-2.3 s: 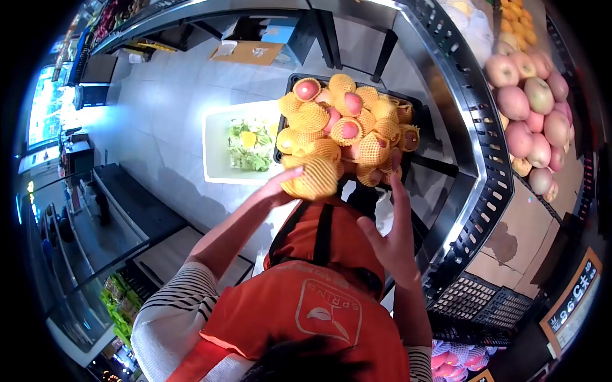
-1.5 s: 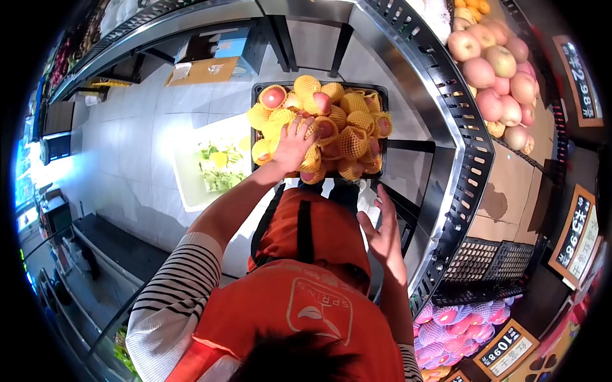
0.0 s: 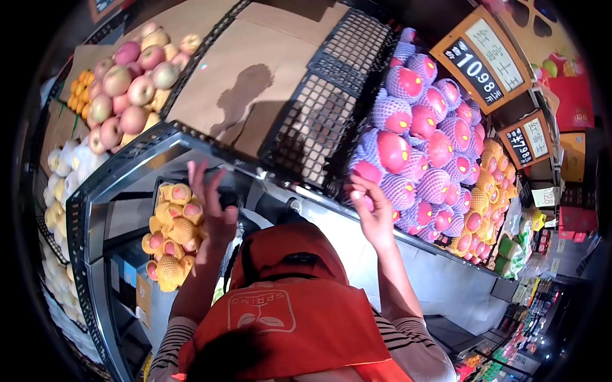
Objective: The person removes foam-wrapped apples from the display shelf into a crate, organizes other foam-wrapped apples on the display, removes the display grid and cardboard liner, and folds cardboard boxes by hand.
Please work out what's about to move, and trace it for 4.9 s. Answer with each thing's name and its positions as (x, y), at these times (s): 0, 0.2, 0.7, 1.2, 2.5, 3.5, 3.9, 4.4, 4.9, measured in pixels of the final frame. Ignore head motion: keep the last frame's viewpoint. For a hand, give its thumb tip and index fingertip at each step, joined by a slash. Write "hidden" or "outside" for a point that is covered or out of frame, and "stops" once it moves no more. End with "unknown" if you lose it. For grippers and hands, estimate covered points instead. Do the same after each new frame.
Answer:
red apple in purple foam net: (365, 168) (365, 168) (374, 155) (381, 158) (322, 200) (319, 182) (294, 200) (318, 185) (378, 195)
left hand: (237, 207)/(220, 169) (320, 170)/(315, 143) (372, 159)/(369, 133) (381, 143)/(372, 139) (316, 138)/(333, 142) (320, 177)/(322, 150) (305, 161)/(312, 143) (324, 170)/(340, 146) (380, 186)/(408, 174)
right hand: (352, 194)/(353, 179) (411, 174)/(409, 164) (394, 173)/(415, 136) (400, 175)/(424, 143) (355, 234)/(368, 166) (343, 208)/(379, 165) (320, 229)/(348, 175) (329, 201)/(372, 166) (376, 199)/(430, 189)

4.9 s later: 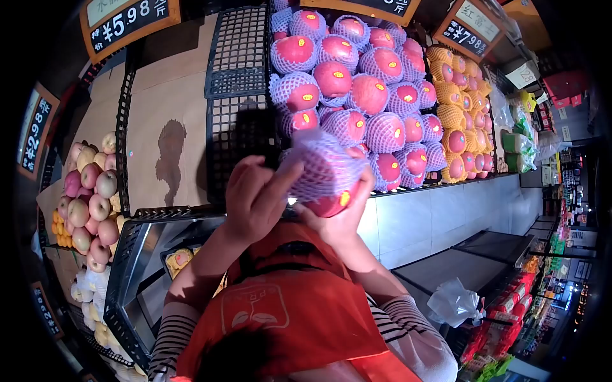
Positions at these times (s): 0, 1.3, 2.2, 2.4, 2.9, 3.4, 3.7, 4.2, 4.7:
red apple in purple foam net: (327, 178) (411, 53) (424, 37) (439, 59) (414, 68) (421, 69) stops
red apple in purple foam net: (294, 53) (294, 53) (206, 155) (274, 106) (374, 43) (377, 46) (374, 46) (345, 66) (328, 55)
red apple in purple foam net: hidden hidden hidden hidden hidden hidden (414, 47) (414, 47) (413, 31)
left hand: (287, 193)/(300, 171) (299, 109)/(299, 70) (229, 163)/(177, 154) (289, 124)/(245, 89) (380, 61)/(382, 24) (379, 57)/(380, 11) (364, 54)/(359, 11) (299, 39)/(301, 14) (299, 43)/(305, 13)
right hand: (294, 205)/(351, 160) (393, 75)/(410, 37) (422, 38)/(429, 26) (432, 64)/(452, 45) (417, 86)/(428, 52) (426, 90)/(445, 55) (424, 73)/(441, 46) (353, 86)/(352, 50) (413, 29)/(420, 18)

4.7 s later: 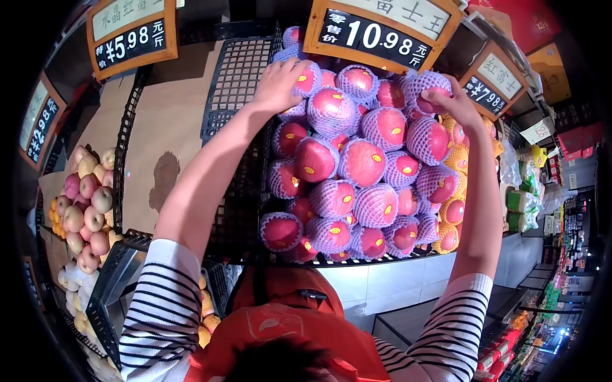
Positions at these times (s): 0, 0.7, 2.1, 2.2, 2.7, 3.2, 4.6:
red apple in purple foam net: (302, 78) (366, 97) stops
red apple in purple foam net: (281, 231) (281, 231) (281, 231) (281, 231) (281, 231) (314, 232) (429, 221)
black plastic grid divider: (237, 134) (237, 134) (231, 150) (231, 150) (215, 159) (227, 149) (235, 142)
left hand: (298, 95)/(307, 61) (369, 120)/(360, 73) (272, 244)/(252, 215) (271, 244)/(252, 215) (272, 248)/(254, 215) (246, 220)/(257, 207) (267, 103)/(257, 110)
right hand: (426, 93)/(436, 76) (421, 96)/(430, 84) (259, 92)/(275, 101) (259, 93)/(274, 102) (245, 216)/(245, 171) (304, 257)/(330, 217) (436, 241)/(463, 236)

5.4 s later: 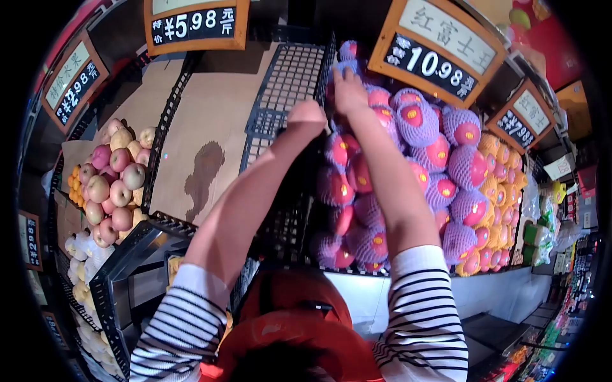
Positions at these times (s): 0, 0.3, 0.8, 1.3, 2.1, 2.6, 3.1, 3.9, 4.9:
red apple in purple foam net: (344, 74) (342, 78) (410, 133) (442, 193) (446, 199) (446, 202) stops
black plastic grid divider: (285, 138) (285, 140) (271, 132) (276, 142) (245, 149) (242, 160) (238, 171) (256, 276) (318, 355)
left hand: (321, 111)/(313, 114) (319, 104)/(308, 110) (292, 83)/(287, 90) (281, 71)/(280, 82) (260, 55)/(262, 65) unknown
right hand: (339, 91)/(338, 70) (333, 89)/(331, 77) (413, 166)/(442, 129) (452, 206)/(454, 206) (426, 233)/(465, 220) unknown

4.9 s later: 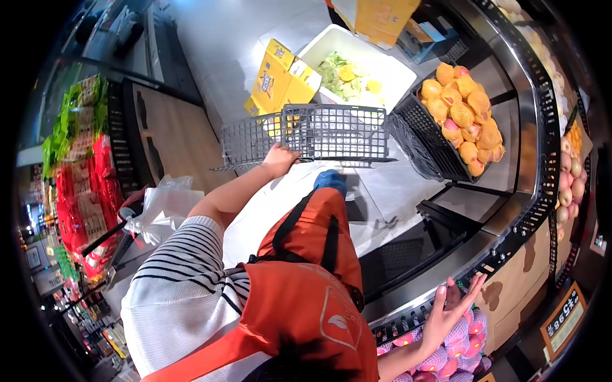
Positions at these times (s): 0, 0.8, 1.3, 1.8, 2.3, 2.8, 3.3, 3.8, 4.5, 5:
black plastic grid divider: (306, 136) (242, 139) (244, 138) (321, 93) (363, 77) stops
left hand: (298, 163)/(295, 159) (215, 146)/(218, 145) (219, 138)/(221, 140) (294, 77)/(297, 77) (300, 106)/(305, 96) (285, 151)/(287, 145) (439, 177)/(439, 172) (516, 224)/(516, 222) (545, 204)/(546, 206) (544, 206)/(544, 208)
right hand: (446, 287)/(483, 275) (353, 218)/(394, 189) (310, 209)/(350, 176) (335, 251)/(383, 235) (354, 256)/(401, 251) (401, 264)/(439, 259) (479, 343)/(489, 333) (492, 337)/(494, 328) (474, 306)/(473, 305) (482, 306)/(485, 302)

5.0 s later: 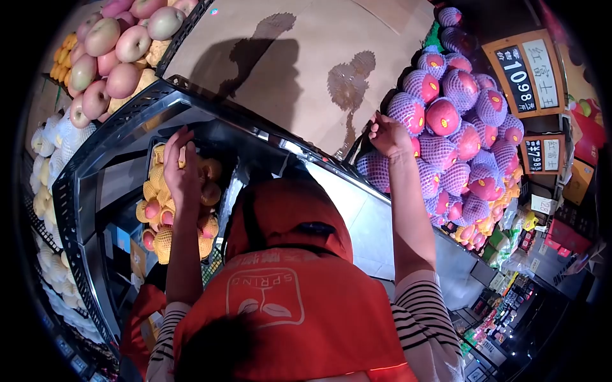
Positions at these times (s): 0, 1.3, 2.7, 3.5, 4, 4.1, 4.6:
stained brown cardboard liner: (306, 67) (311, 74) (258, 37) (259, 36) (263, 29) (262, 31) (261, 40)
left hand: (190, 145)/(192, 135) (183, 161)/(181, 151) (163, 186)/(160, 177) (163, 202)/(162, 193) unknown
right hand: (381, 116)/(375, 113) (406, 117)/(401, 111) (317, 51)/(317, 48) (324, 30)/(320, 33) (343, 19)/(327, 32) (341, 24)/(325, 36) (335, 24)/(325, 36)

